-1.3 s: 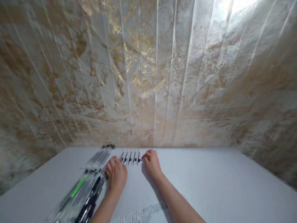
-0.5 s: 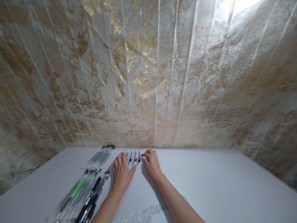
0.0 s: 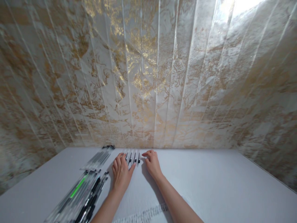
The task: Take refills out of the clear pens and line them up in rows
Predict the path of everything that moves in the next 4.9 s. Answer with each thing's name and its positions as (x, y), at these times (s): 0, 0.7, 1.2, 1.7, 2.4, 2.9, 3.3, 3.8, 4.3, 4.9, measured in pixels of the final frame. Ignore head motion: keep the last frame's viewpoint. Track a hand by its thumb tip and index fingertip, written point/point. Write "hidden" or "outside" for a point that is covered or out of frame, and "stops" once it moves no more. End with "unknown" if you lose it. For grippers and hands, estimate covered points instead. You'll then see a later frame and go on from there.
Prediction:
clear pen barrel: hidden hidden (143, 169) (165, 187) (154, 179) (153, 182) (154, 180) (155, 178) (154, 176) (154, 176)
small black pen cap: hidden hidden (148, 163) (153, 168) (161, 176) (163, 177) (164, 174) (165, 173) (163, 172) hidden
left hand: (131, 162)/(126, 155) (103, 155)/(102, 154) (130, 170)/(133, 172) unknown
right hand: (148, 160)/(143, 156) (171, 121)/(171, 118) (195, 162)/(189, 157) (169, 179)/(174, 194) (162, 172)/(168, 183) (163, 173)/(168, 184) (164, 171)/(169, 181) (165, 170)/(168, 179) (164, 172)/(162, 175) (163, 174)/(162, 170)

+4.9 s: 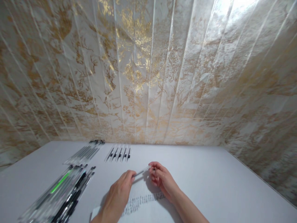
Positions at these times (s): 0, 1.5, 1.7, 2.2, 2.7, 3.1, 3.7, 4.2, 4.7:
clear pen barrel: (142, 172) (135, 157) (136, 157) (133, 156) (131, 154) (131, 153) hidden hidden hidden
black ink refill: hidden (137, 160) (138, 160) (135, 156) (133, 155) (133, 155) hidden hidden hidden
left hand: (131, 178)/(136, 179) (134, 170)/(133, 163) (132, 171)/(132, 165) (131, 166)/(130, 164) (129, 162)/(130, 161) (128, 161)/(131, 157) (125, 157)/(124, 148) (128, 159)/(127, 147) (128, 156)/(128, 152)
right hand: (151, 169)/(150, 166) (142, 157)/(141, 152) (140, 165)/(138, 159) (138, 166)/(136, 158) (134, 162)/(134, 157) (133, 161)/(133, 156) (130, 164)/(125, 157) (130, 162)/(125, 159) (133, 162)/(129, 159)

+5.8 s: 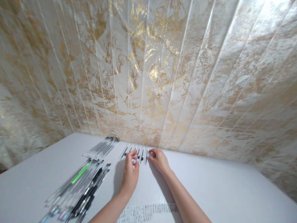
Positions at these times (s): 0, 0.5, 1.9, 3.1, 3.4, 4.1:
right hand: (150, 157)/(149, 153) (150, 157)/(149, 153) (153, 162)/(151, 162) (152, 162)/(149, 161) stops

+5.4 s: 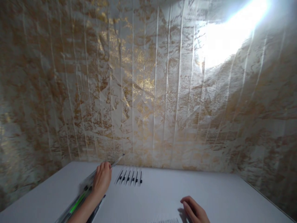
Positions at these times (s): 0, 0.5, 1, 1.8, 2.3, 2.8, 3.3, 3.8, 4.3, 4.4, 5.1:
clear pen barrel: (116, 162) (153, 208) (155, 211) (156, 208) (154, 208) (153, 202) (151, 206) (153, 201) (149, 194) (149, 193) (145, 178)
black ink refill: hidden hidden hidden hidden hidden hidden hidden (156, 220) (152, 199) (152, 197) (149, 179)
small black pen cap: (124, 155) (163, 204) (166, 208) (166, 204) (164, 204) (166, 202) hidden hidden hidden hidden hidden
left hand: (110, 170)/(112, 171) (142, 213)/(144, 215) (142, 216)/(145, 219) (144, 212)/(145, 220) (144, 213)/(147, 217) (143, 209)/(148, 212) (147, 211)/(146, 211) (148, 208)/(145, 212) (146, 212)/(147, 202) (144, 213)/(146, 201) (141, 215)/(146, 203)
right hand: (183, 202)/(181, 207) (161, 198)/(168, 210) (165, 201)/(171, 215) (166, 200)/(169, 213) (164, 202)/(166, 212) (164, 201)/(163, 198) (165, 198)/(159, 198) (165, 189)/(167, 202) (149, 181)/(154, 189) (148, 178)/(154, 184) (148, 181)/(149, 173)

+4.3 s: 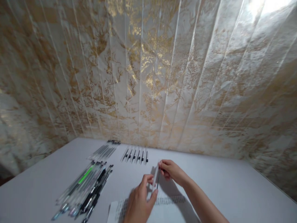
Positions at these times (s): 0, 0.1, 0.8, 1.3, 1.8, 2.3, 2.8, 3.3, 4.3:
clear pen barrel: (156, 175) (156, 172) (150, 158) stops
black ink refill: (158, 178) (158, 176) (154, 159) (150, 160) stops
left hand: (153, 190)/(153, 181) (151, 190)/(153, 180) (147, 191)/(153, 181) (147, 192)/(153, 183) (147, 192)/(153, 181) (146, 187)/(149, 178) (142, 175)/(143, 170) (142, 175)/(142, 170) (145, 177)/(143, 167)
right hand: (156, 162)/(161, 170) (154, 158)/(160, 165) (153, 161)/(154, 154) (152, 166)/(151, 157) (150, 169)/(151, 159) (150, 165)/(152, 158) (158, 176)/(154, 172) (154, 167)/(153, 165) (159, 160)/(155, 156)

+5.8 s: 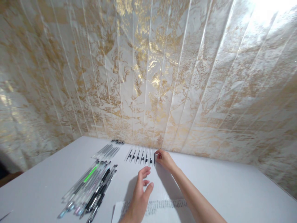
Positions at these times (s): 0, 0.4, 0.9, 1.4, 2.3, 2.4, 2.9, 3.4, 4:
small black pen cap: hidden hidden hidden (160, 172) (160, 170) (160, 169) (156, 163) stops
right hand: (158, 160)/(155, 155) (159, 160)/(155, 155) (162, 158)/(164, 161) (168, 165)/(163, 162) (165, 173)/(158, 168) (164, 172)/(159, 169) (159, 165)/(156, 162) stops

